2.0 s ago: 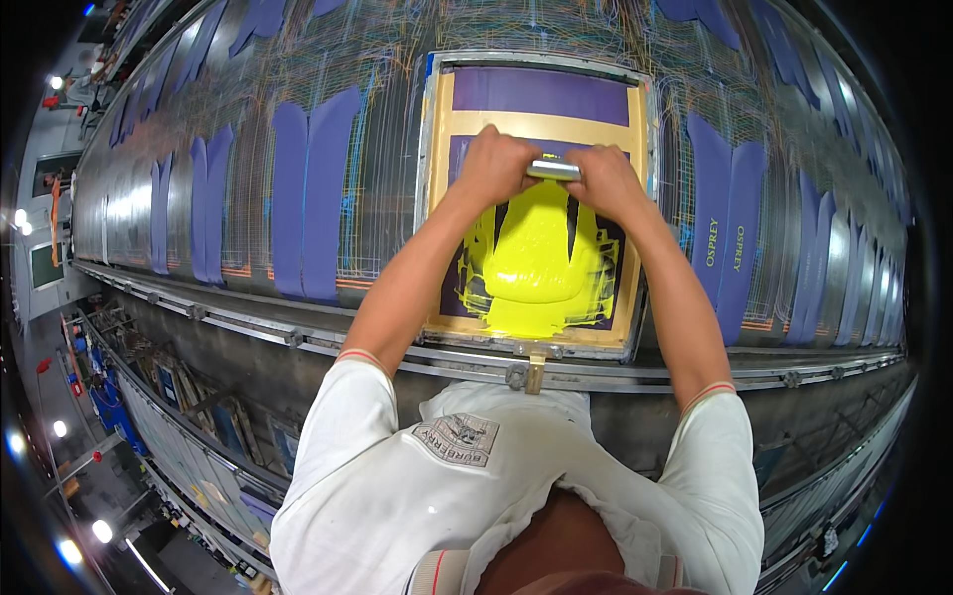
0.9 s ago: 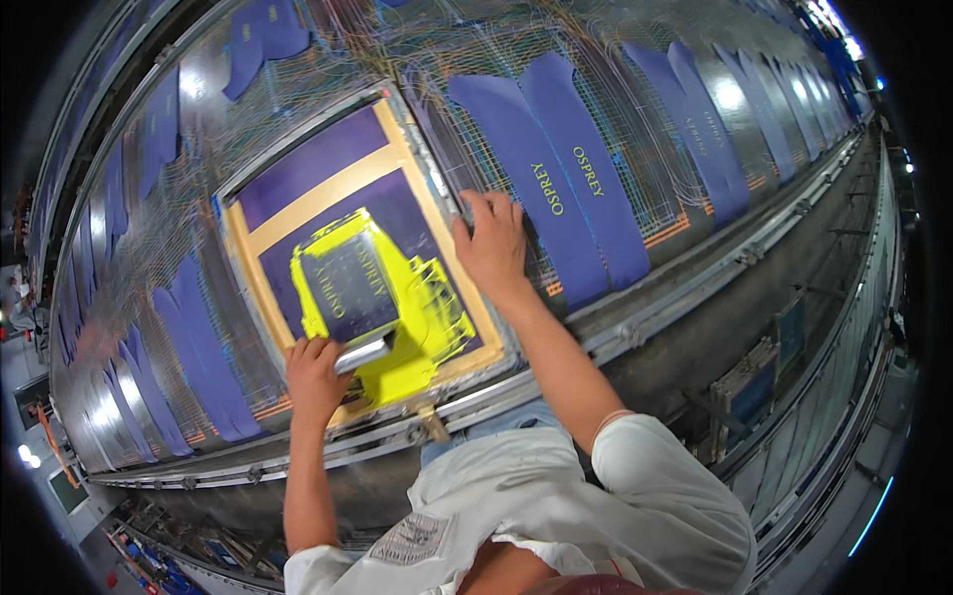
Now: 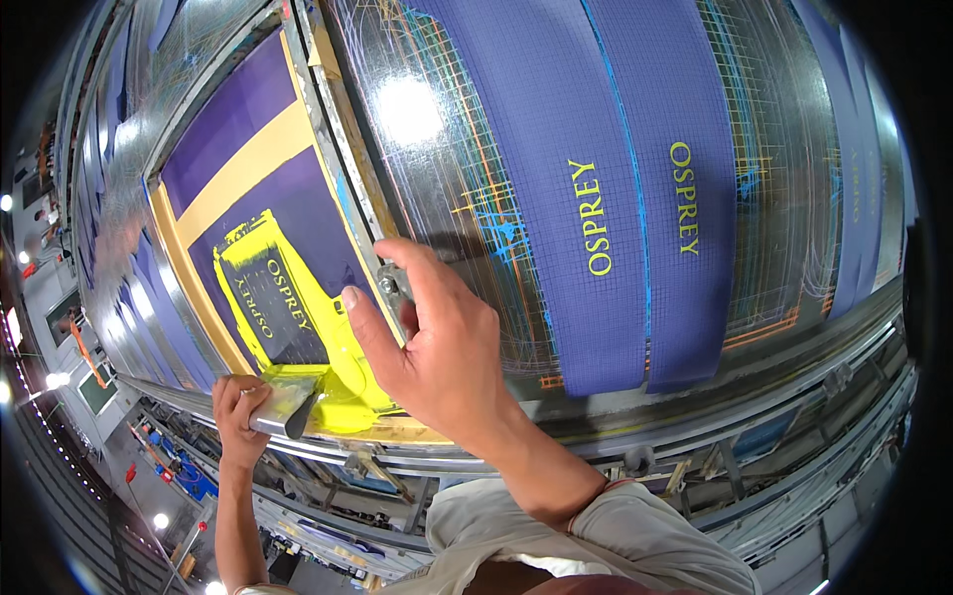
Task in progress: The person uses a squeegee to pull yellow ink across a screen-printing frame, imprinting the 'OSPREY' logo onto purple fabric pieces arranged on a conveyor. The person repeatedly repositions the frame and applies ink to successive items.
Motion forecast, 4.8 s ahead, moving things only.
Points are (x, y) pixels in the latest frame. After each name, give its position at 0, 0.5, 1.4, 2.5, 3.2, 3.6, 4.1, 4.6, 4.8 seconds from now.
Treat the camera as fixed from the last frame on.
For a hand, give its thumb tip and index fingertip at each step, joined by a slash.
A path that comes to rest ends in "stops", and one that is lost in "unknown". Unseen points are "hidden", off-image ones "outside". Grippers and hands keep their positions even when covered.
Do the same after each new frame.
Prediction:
metal squeegee: (280, 406) (288, 382) (313, 387) (248, 264) (273, 301) (329, 403) (303, 410) (289, 433) (290, 433)
screen-printing frame with purple mesh: (283, 245) (286, 262) (324, 239) (308, 270) stops
left hand: (273, 408)/(264, 391) (279, 393)/(271, 377) (309, 391)/(290, 384) (251, 286)/(229, 278) (273, 311)/(255, 304) (318, 405)/(296, 383) (286, 415)/(280, 403) (283, 428)/(271, 414) (283, 430)/(273, 415)
right hand: (358, 300)/(388, 245) (372, 264)/(410, 249) (441, 220)/(470, 206) (233, 290)/(246, 237) (301, 310)/(290, 297) (360, 439)/(339, 398) (742, 442)/(744, 437) (748, 472)/(743, 463) (749, 471)/(743, 463)

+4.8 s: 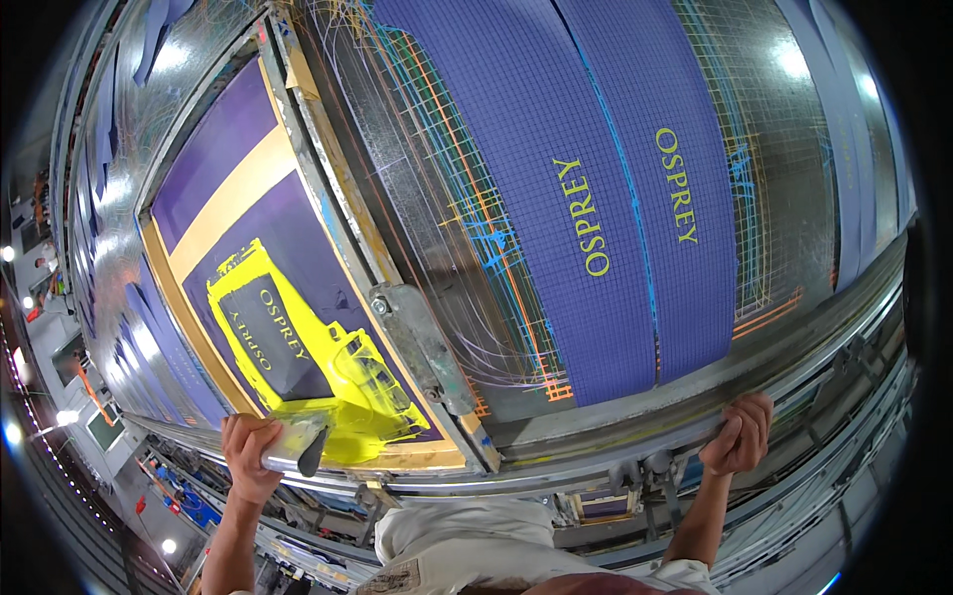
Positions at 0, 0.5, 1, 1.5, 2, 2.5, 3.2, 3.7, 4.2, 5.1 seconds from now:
metal squeegee: (293, 445) (326, 417) (338, 402) (276, 323) (310, 400) (282, 367) (305, 401) (208, 243) (295, 378) (251, 291)
screen-printing frame with purple mesh: (293, 286) (293, 286) (296, 289) (300, 289) (276, 300) (253, 294) (270, 276) (235, 303) stops
left hand: (286, 443)/(276, 427) (309, 429)/(300, 419) (331, 411)/(307, 401) (274, 341)/(259, 334) (308, 406)/(295, 403) (287, 383)/(269, 378) (291, 404)/(279, 399) (213, 261)/(202, 253) (279, 377)/(269, 374) (245, 306)/(234, 300)
right hand: (737, 416)/(731, 411) (506, 266)/(525, 239) (460, 216)/(490, 205) (465, 215)/(493, 205) (338, 204)/(366, 195) (340, 224)/(361, 199) (398, 231)/(416, 221) (220, 259)/(223, 231) (321, 374)/(303, 367) (278, 295)/(266, 285)

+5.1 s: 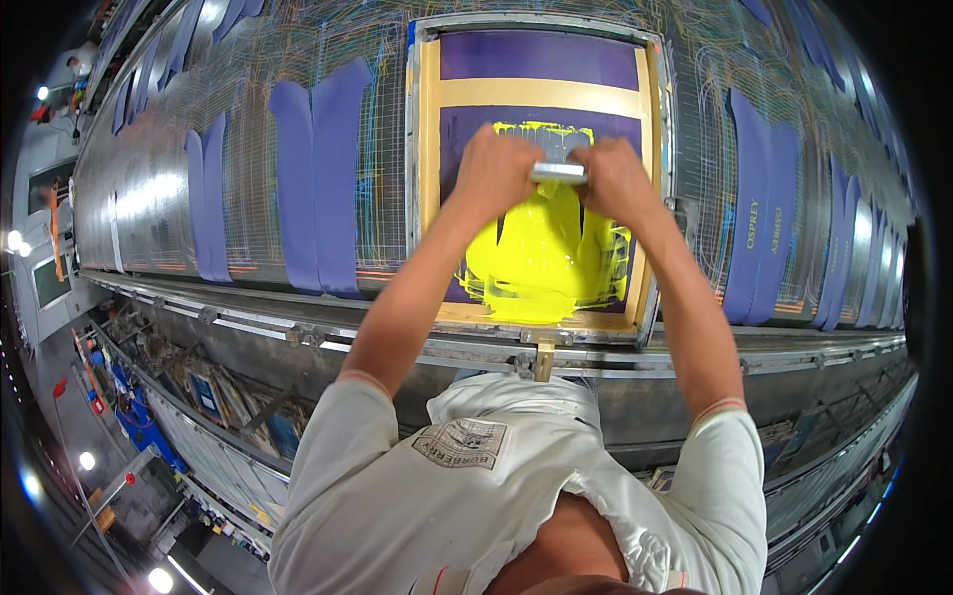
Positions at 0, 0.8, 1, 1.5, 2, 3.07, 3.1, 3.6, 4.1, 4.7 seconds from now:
metal squeegee: (555, 173) (532, 259) (396, 252) (345, 287) (329, 136) (340, 126) (340, 126) (337, 273) (319, 266) (219, 266)
screen-printing frame with purple mesh: (538, 176) (522, 167) (410, 163) (366, 173) (363, 178) (363, 178) (363, 178) (363, 178) (380, 171) (246, 187)
left hand: (529, 183)/(533, 172) (484, 267)/(490, 253) (379, 261)/(375, 250) (330, 294)/(323, 281) (320, 154)/(313, 144) (328, 141)/(319, 134) (328, 142)/(319, 135) (319, 274)/(317, 267) (301, 272)/(298, 258) (213, 271)/(209, 268)
right hand: (578, 187)/(580, 174) (673, 170)/(672, 182) (546, 161)/(551, 170) (461, 159)/(474, 171) (337, 145)/(348, 130) (352, 135)/(358, 126) (353, 136)/(358, 127) (353, 269)/(348, 238) (448, 148)/(465, 161) (269, 185)/(288, 186)

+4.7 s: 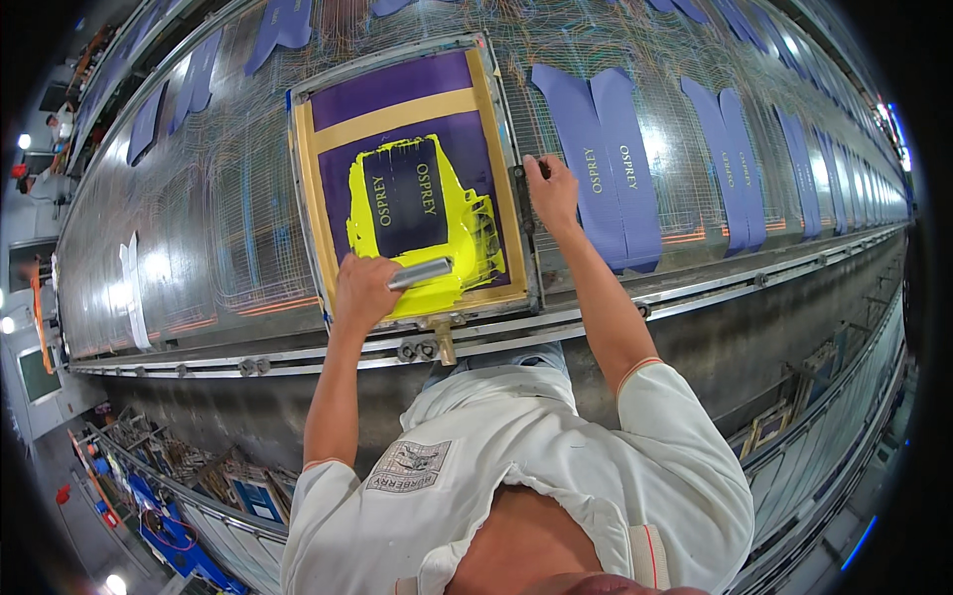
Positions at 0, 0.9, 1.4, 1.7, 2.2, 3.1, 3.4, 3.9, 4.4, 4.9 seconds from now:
metal squeegee: (417, 272) (405, 155) (421, 245) (406, 146) (418, 227) (412, 243) (292, 266) (174, 392) (149, 432) (128, 431)
screen-printing frame with purple mesh: (410, 190) (413, 201) (413, 201) (413, 201) (413, 201) (440, 188) (395, 169) (196, 298) (138, 373) (118, 392)
left hand: (403, 282)/(396, 278) (396, 167)/(388, 163) (400, 248)/(398, 241) (394, 162)/(384, 158) (399, 237)/(395, 233) (410, 261)/(397, 247) (304, 281)/(299, 287) (173, 399)/(184, 388) (146, 435)/(154, 430) (126, 433)/(130, 428)
right hand: (526, 160)/(534, 168) (421, 160)/(424, 150) (441, 241)/(437, 232) (420, 154)/(424, 145) (437, 231)/(431, 221) (543, 169)/(557, 182) (533, 135)/(551, 150) (198, 243)/(220, 223) (116, 335)/(122, 330) (93, 363)/(97, 361)

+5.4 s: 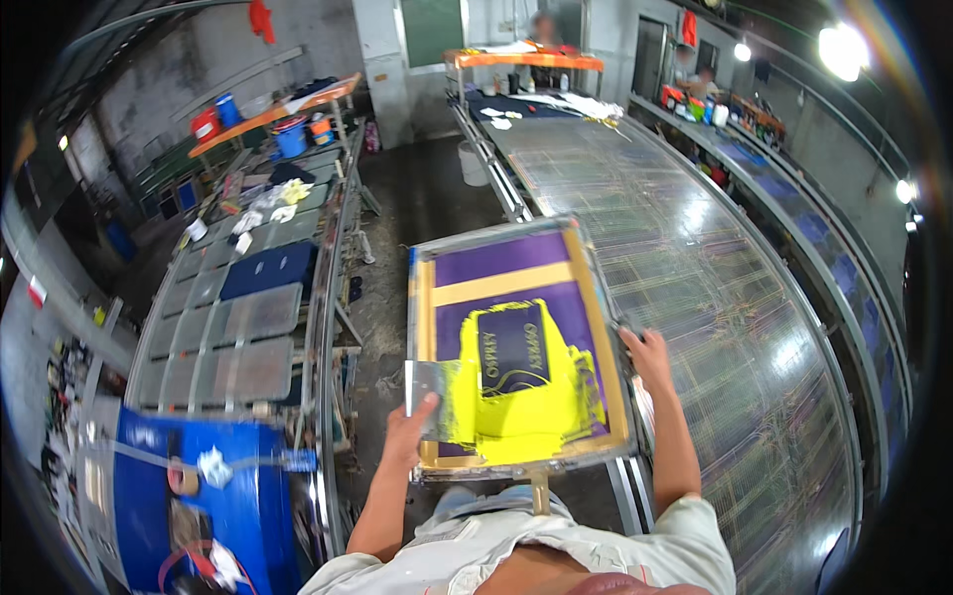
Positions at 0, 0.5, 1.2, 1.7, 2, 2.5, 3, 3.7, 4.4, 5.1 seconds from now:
metal squeegee: (433, 399) (387, 230) (392, 158) (384, 136) (383, 129) (411, 114) (463, 95) (532, 82) (606, 117) (650, 135)
screen-printing frame with purple mesh: (514, 350) (439, 205) (420, 144) (411, 129) (406, 129) (431, 121) (472, 114) (538, 99) (600, 130) (640, 143)
left hand: (431, 394)/(431, 395) (387, 224)/(387, 232) (390, 155)/(395, 161) (382, 132)/(384, 139) (383, 125)/(384, 132) (411, 111)/(412, 116) (465, 93)/(464, 97) (531, 79)/(532, 83) (607, 115)/(605, 119) (651, 133)/(649, 137)
right hand: (619, 328)/(624, 347) (486, 162)/(499, 173) (436, 110)/(447, 117) (429, 103)/(436, 109) (428, 111)/(430, 115) (455, 111)/(456, 113) (491, 123)/(490, 127) (548, 108)/(545, 112) (595, 134)/(593, 137) (634, 140)/(629, 145)

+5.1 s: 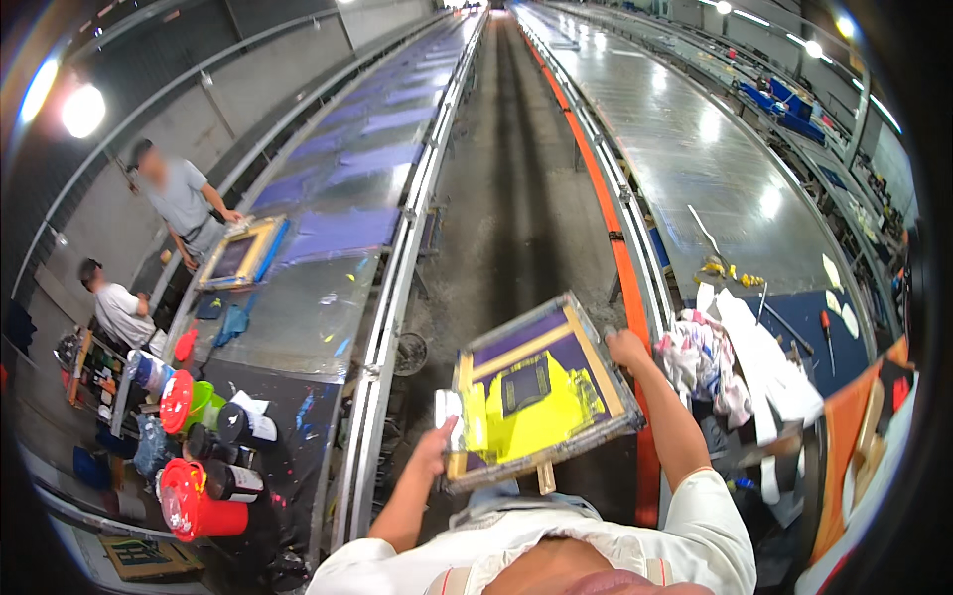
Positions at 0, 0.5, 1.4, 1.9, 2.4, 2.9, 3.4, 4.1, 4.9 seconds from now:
metal squeegee: (456, 419) (469, 215) (474, 96) (491, 62) (495, 45) (534, 36) (546, 33) (542, 38) (562, 34)
screen-printing frame with purple mesh: (533, 391) (531, 194) (505, 82) (515, 58) (517, 43) (549, 41) (558, 40) stops
left hand: (450, 421)/(463, 420) (468, 213)/(478, 220) (473, 92)/(476, 97) (490, 59)/(493, 64) (495, 43)/(497, 47) (533, 33)/(535, 38) (545, 31)/(548, 35) (540, 38)/(541, 37) (557, 34)/(558, 34)
right hand: (608, 335)/(616, 345) (586, 161)/(594, 171) (538, 71)/(543, 73) (550, 55)/(553, 58) (546, 40)/(549, 43) (576, 44)/(578, 47) (571, 47)/(574, 50) stops

